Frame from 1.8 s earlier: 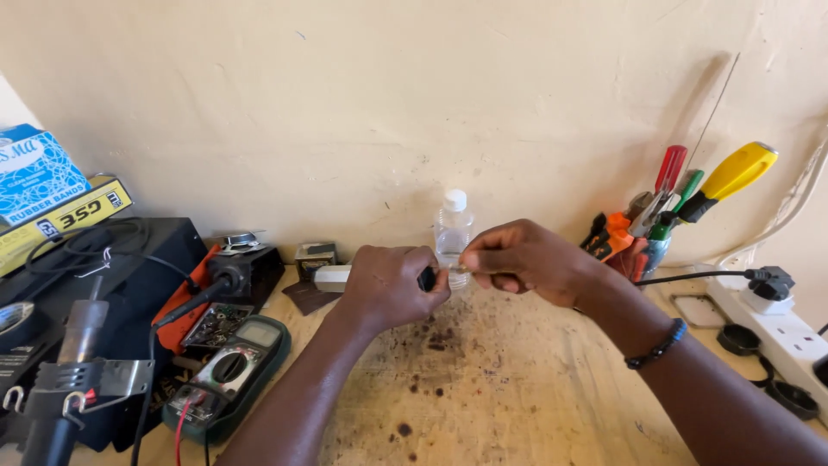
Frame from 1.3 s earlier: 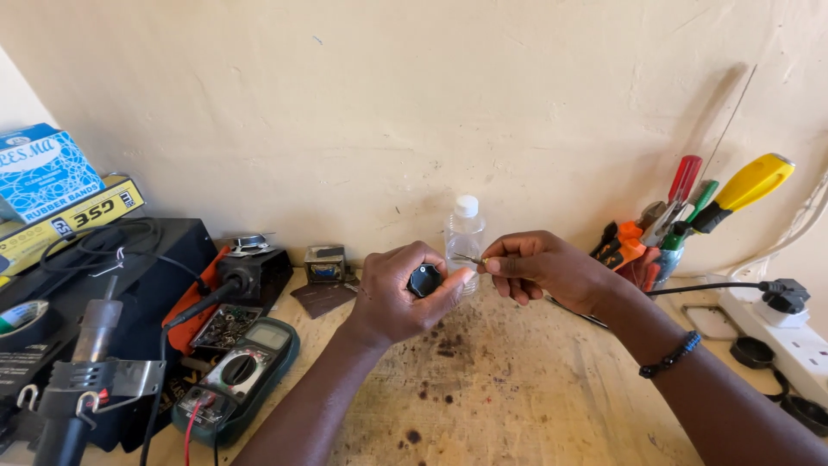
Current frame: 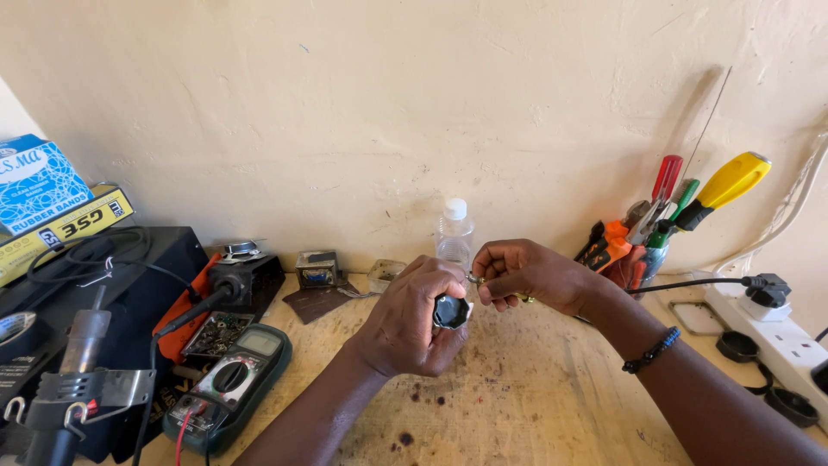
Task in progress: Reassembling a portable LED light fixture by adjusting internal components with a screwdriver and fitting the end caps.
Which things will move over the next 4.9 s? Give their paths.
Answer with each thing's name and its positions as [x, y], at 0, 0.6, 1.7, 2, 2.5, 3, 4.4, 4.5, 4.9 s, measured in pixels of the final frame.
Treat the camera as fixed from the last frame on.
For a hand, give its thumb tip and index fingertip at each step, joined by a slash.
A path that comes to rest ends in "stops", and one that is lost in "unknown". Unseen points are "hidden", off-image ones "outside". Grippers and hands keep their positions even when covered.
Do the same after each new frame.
white LED tube light with black ends: [440, 311] [438, 310] [413, 286] [405, 271] [406, 274] [424, 269] [440, 276] stops
small yellow precision screwdriver: [505, 289] [513, 257] [510, 286] [506, 285] [499, 285] [498, 287] [523, 295] stops
left hand: [468, 308]/[463, 294] [461, 303]/[458, 293] [437, 284]/[427, 264] [416, 253]/[384, 218] [441, 264]/[427, 244] [433, 264]/[438, 243] [442, 310]/[442, 262] [430, 306]/[432, 252] [429, 289]/[432, 241]
right hand: [477, 297]/[473, 283] [495, 286]/[499, 275] [499, 304]/[507, 304] [494, 297]/[501, 297] [489, 296]/[494, 297] [487, 296]/[495, 296] [413, 281]/[422, 243] [416, 277]/[424, 237] [418, 286]/[426, 246]

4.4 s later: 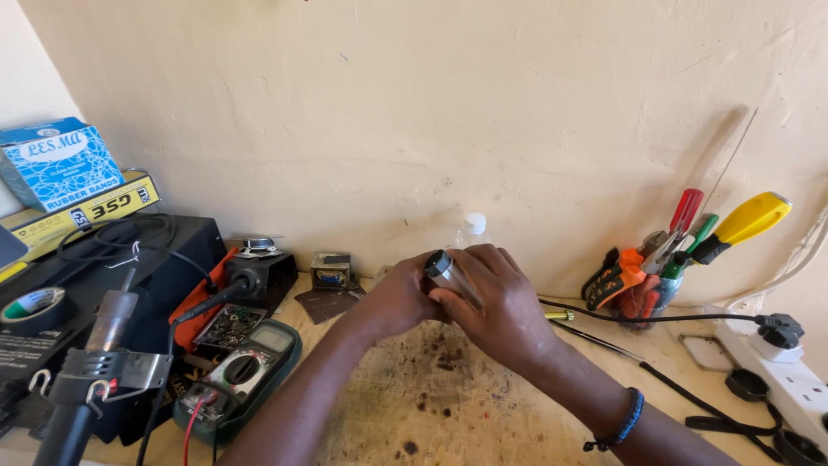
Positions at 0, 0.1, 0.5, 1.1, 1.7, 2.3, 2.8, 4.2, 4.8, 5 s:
white LED tube light with black ends: [461, 287] [465, 287] [460, 290] [463, 290] [464, 290] [433, 282] [433, 286] [428, 288] [442, 288] [454, 293]
left hand: [460, 321]/[462, 275] [448, 316]/[454, 263] [451, 300]/[457, 253] [454, 303]/[452, 258] [455, 298]/[456, 249] [396, 232]/[402, 207] [397, 233]/[401, 213] [396, 215]/[424, 228] [462, 261]/[475, 257] [468, 253]/[484, 246]
right hand: [435, 290]/[447, 254] [438, 287]/[449, 249] [439, 296]/[451, 257] [444, 294]/[451, 265] [440, 293]/[453, 263] [460, 282]/[428, 288] [455, 290]/[427, 287] [439, 292]/[421, 288] [472, 255]/[449, 234] [472, 254]/[435, 228]

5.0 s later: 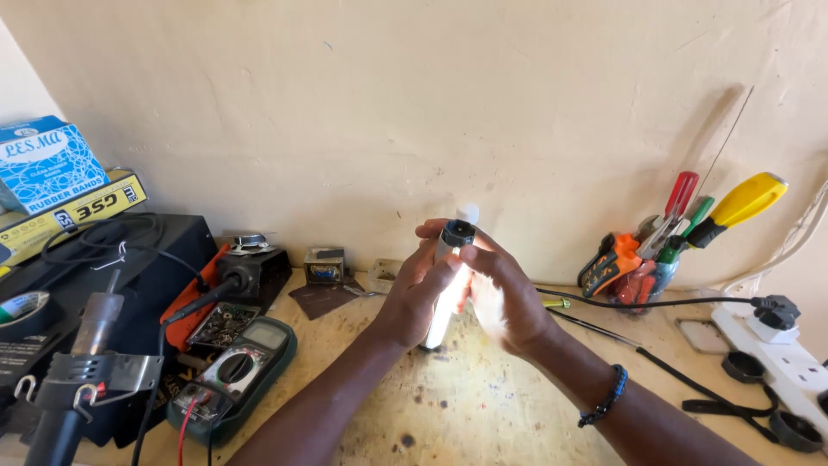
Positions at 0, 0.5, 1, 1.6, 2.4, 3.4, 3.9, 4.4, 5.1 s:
white LED tube light with black ends: [445, 286] [411, 267] [382, 264] [382, 267] [377, 260] [379, 266] [374, 261] [419, 257] [403, 278]
left hand: [458, 245]/[475, 237] [380, 210]/[419, 213] [341, 204]/[377, 217] [342, 202]/[378, 220] [346, 197]/[382, 218] [344, 202]/[370, 219] [346, 199]/[371, 215] [446, 265]/[439, 250] [461, 294]/[442, 260]
right hand: [461, 247]/[425, 221] [444, 274]/[437, 224] [424, 336]/[410, 273] [424, 338]/[407, 285] [419, 342]/[409, 273] [416, 341]/[411, 293] [412, 339]/[406, 279] [457, 277]/[445, 252] [460, 278]/[454, 250]

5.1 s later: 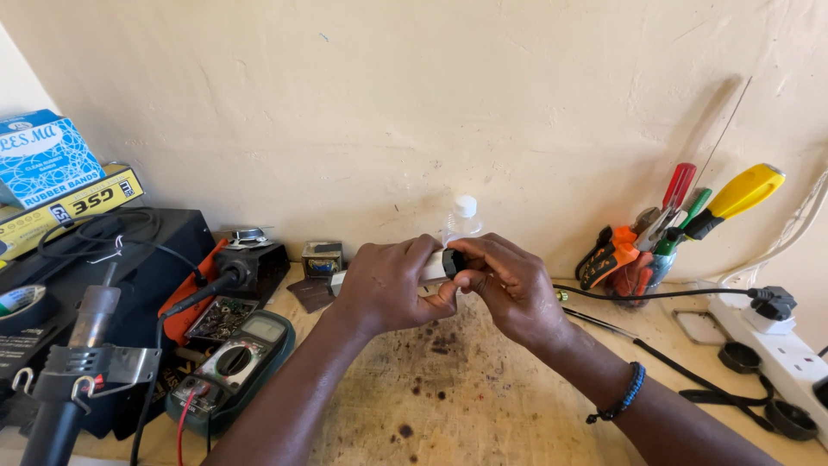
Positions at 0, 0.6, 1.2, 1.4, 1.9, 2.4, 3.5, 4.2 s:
small yellow precision screwdriver: [559, 296] [559, 296] [497, 269] [504, 255] [533, 250] [533, 271] [501, 251] [514, 243]
left hand: [457, 287]/[438, 254] [454, 295]/[436, 262] [443, 295]/[450, 257] [445, 285]/[441, 255] [438, 263]/[429, 253] [441, 261]/[426, 253] [450, 282]/[444, 253] [454, 277]/[443, 253]
right hand: [456, 271]/[450, 243] [516, 277]/[500, 275] [506, 275]/[481, 260] [486, 265]/[485, 246] [520, 244]/[515, 238] [523, 255]/[517, 253] [490, 242]/[488, 239] [496, 236]/[494, 232]

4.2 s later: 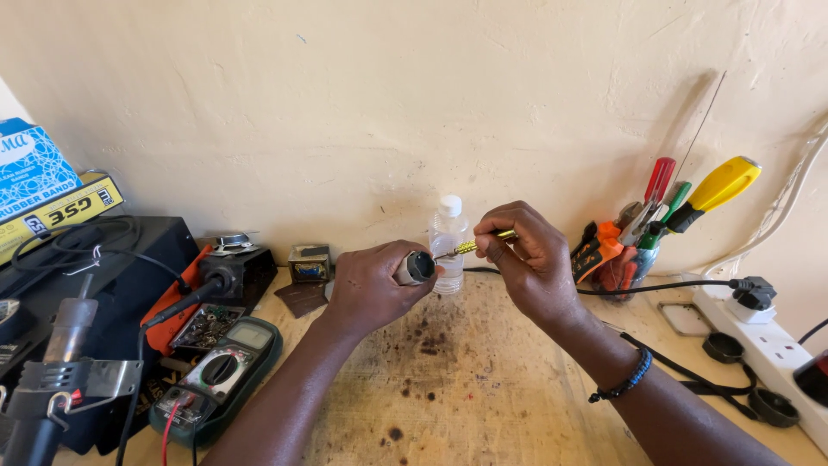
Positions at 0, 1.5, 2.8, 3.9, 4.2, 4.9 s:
white LED tube light with black ends: [386, 276] [385, 254] [390, 249] [398, 245] stops
small yellow precision screwdriver: [477, 243] [466, 218] [469, 218] stops
left hand: [439, 277]/[428, 254] [421, 249]/[410, 235] [424, 245]/[413, 232] [424, 238]/[416, 225] stops
right hand: [479, 235]/[476, 232] [476, 203]/[476, 192] [478, 205]/[476, 195] [479, 209]/[481, 202] stops

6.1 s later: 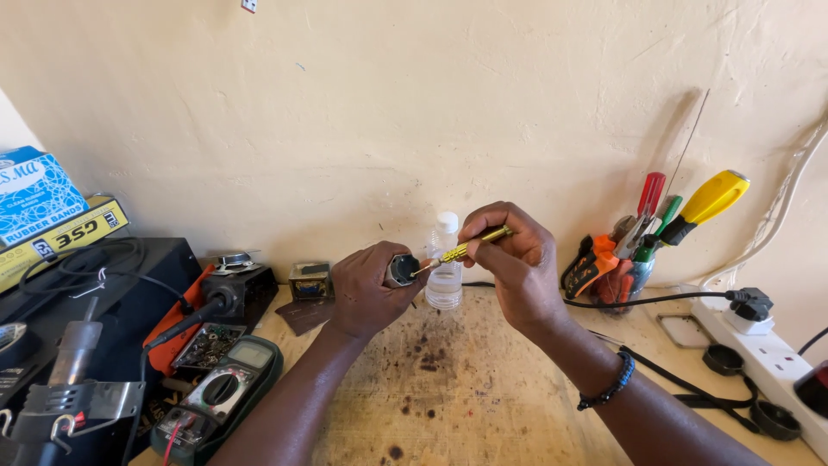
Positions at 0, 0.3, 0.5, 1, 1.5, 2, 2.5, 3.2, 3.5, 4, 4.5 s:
left hand: [434, 264]/[409, 260] [437, 267]/[413, 264] [434, 267]/[413, 265] [441, 273]/[416, 263] [446, 278]/[419, 259] [445, 275]/[421, 262] [443, 276]/[420, 263] [437, 271]/[417, 260] [426, 267]/[414, 258] [413, 265]/[406, 254] [411, 261]/[404, 254]
right hand: [468, 243]/[469, 232] [465, 248]/[466, 239] [464, 249]/[466, 240] [480, 242]/[483, 230] [482, 243]/[483, 232] [479, 247]/[481, 239] [477, 248]/[479, 240] [475, 247]/[476, 242] [472, 248]/[468, 244] [456, 254]/[454, 238] [451, 250]/[449, 242]

